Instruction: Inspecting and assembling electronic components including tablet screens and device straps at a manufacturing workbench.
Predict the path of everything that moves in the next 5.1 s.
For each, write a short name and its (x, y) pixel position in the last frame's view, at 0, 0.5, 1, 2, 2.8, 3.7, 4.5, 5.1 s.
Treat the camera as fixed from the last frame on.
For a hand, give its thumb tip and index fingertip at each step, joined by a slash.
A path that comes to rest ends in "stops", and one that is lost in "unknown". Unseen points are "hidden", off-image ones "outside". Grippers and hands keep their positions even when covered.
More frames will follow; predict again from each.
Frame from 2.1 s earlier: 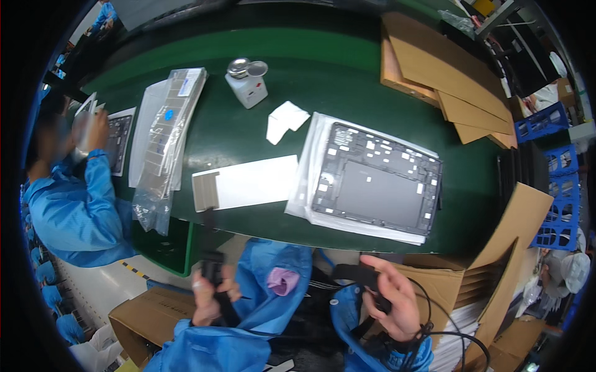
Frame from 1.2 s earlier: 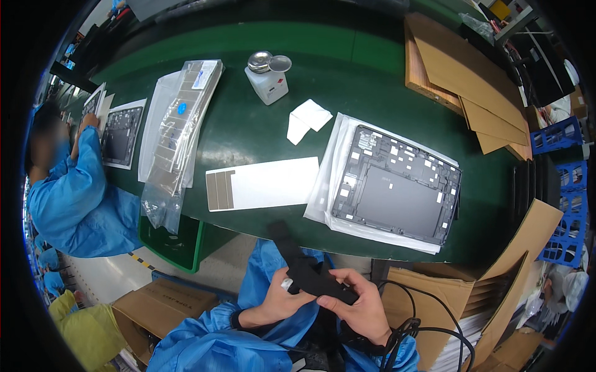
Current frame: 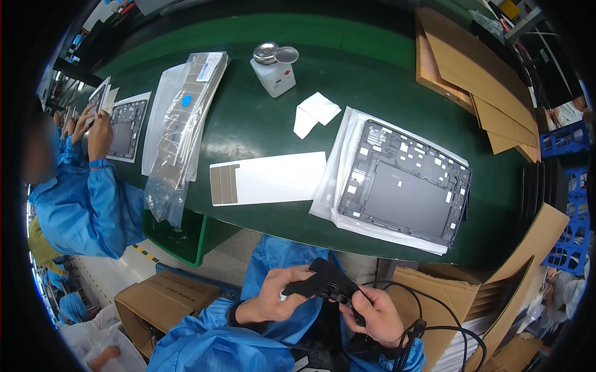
black strap with buckle: (328, 283) (332, 299) (341, 285) (320, 284) (370, 241) (395, 278) (294, 295) (308, 293)
left hand: (312, 292)/(315, 275) (311, 299)/(329, 280) (327, 301)/(340, 270) (300, 209)/(305, 239) (379, 214)/(377, 233) (375, 310)/(362, 286) (246, 198)/(267, 234) (301, 316)/(297, 267)
right hand: (353, 292)/(338, 305) (348, 298)/(334, 298) (358, 288)/(344, 283) (340, 264)/(330, 268) (387, 225)/(376, 231) (448, 217)/(439, 228) (299, 318)/(302, 296) (310, 312)/(308, 292)

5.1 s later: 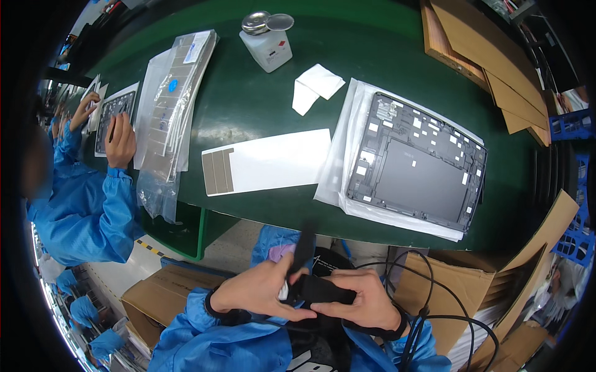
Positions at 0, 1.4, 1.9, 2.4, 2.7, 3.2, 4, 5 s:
black strap with buckle: (315, 288) (348, 282) (354, 274) (372, 286) (374, 296) (361, 309) (353, 299) (347, 304)
left hand: (308, 313)/(302, 259) (365, 181)/(350, 222) (335, 231)/(340, 207) (353, 298)/(345, 295) (353, 316)/(347, 310) (359, 325)/(360, 320) (356, 306)/(358, 311) (347, 299)/(351, 298)
right hand: (317, 310)/(314, 288) (315, 284)/(313, 264) (336, 273)/(336, 287) (431, 244)/(417, 255) (369, 239)/(371, 252) (324, 246)/(334, 240) (377, 308)/(387, 303) (353, 329)/(353, 331)

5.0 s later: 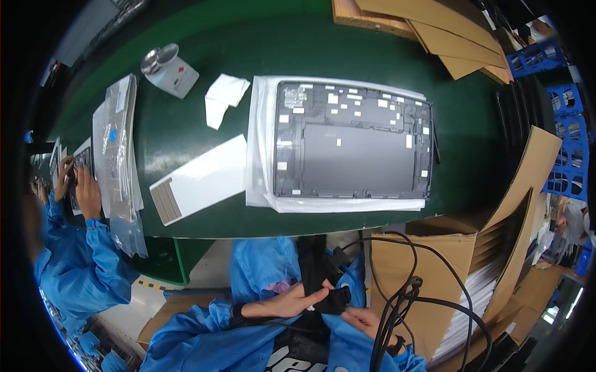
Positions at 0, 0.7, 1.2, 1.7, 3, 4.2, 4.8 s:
black strap with buckle: (328, 296) (312, 282) (300, 278) (304, 285) (295, 282) (319, 288) (319, 288)
left hand: (325, 291)/(331, 289) (305, 268)/(315, 271) (285, 271)/(297, 263) (283, 281)/(289, 275) (283, 276)/(294, 275) (293, 282)/(303, 273) (294, 278)/(274, 245)
right hand: (341, 319)/(343, 321) (318, 275)/(318, 270) (322, 274)/(322, 273) (315, 297)/(313, 272) (318, 286)/(316, 283) (404, 252)/(424, 238) (362, 252)/(355, 251)

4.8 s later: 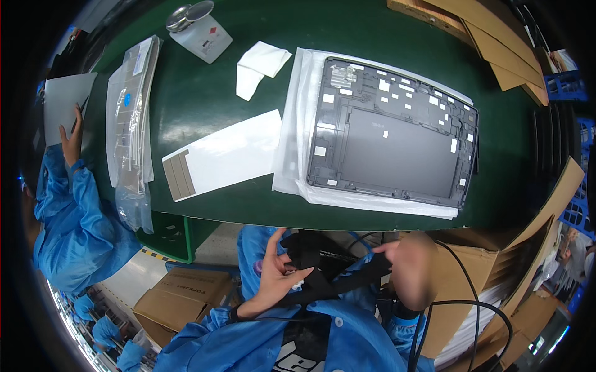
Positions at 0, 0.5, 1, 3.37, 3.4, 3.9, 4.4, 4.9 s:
black strap with buckle: (335, 284) (337, 273) (341, 274) (337, 273) (338, 273) (346, 258) (348, 259) (351, 256)
left hand: (309, 269)/(292, 232) (317, 274)/(318, 254) (332, 296)/(338, 273) (340, 277)/(343, 265) (339, 275)/(343, 267) (328, 255)/(341, 262) (335, 268)/(334, 265) (337, 271)/(337, 259)
right hand: (387, 252)/(379, 249) (348, 254)/(343, 258) (368, 277)/(348, 277) (334, 299)/(344, 288) (333, 298)/(340, 286) (350, 265)/(337, 271) (363, 264)/(343, 263) (353, 260)/(352, 256)

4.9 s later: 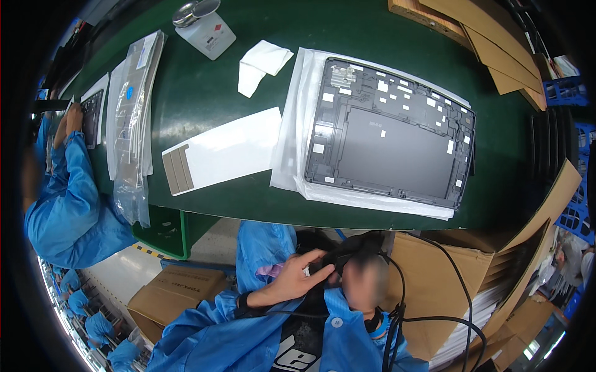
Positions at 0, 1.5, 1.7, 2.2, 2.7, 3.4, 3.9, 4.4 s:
black strap with buckle: (346, 256) (333, 292) (333, 284) (329, 263) (329, 273) (312, 276) (441, 322) (306, 228)
left hand: (332, 270)/(333, 259) (326, 305)/(319, 287) (328, 303)/(321, 281) (316, 241)/(320, 248) (322, 240)/(332, 256) (295, 302)/(292, 285) (137, 301)/(146, 297) (298, 272)/(299, 271)
right hand: (348, 260)/(348, 256) (365, 284)/(354, 296) (354, 283)/(348, 290) (337, 279)/(328, 269) (302, 298)/(316, 280) (310, 290)/(318, 273) (449, 328)/(442, 314) (442, 218)/(430, 228)

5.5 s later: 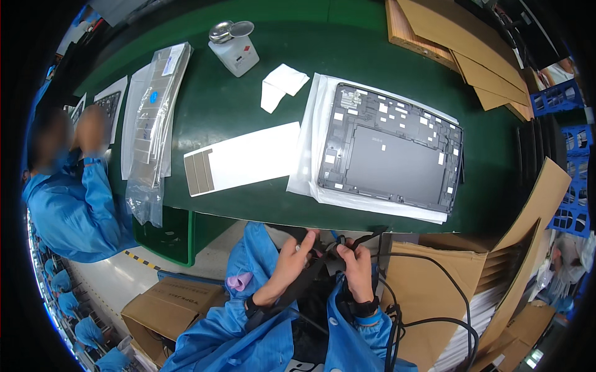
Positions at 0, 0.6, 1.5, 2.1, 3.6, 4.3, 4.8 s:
black strap with buckle: (324, 256) (304, 248) (313, 251) (321, 248) (323, 261) (321, 270) (321, 280)
left hand: (315, 233)/(322, 241) (284, 214)/(291, 221) (285, 224)/(277, 214) (311, 251)/(316, 236) (311, 259)/(306, 257) (305, 275)/(303, 270) (303, 279)/(304, 274)
right hand: (339, 246)/(337, 252) (310, 243)/(307, 249) (319, 244)/(322, 246) (326, 244)/(328, 232) (313, 254)/(314, 249) (312, 268)/(313, 264) (310, 281)/(315, 273)

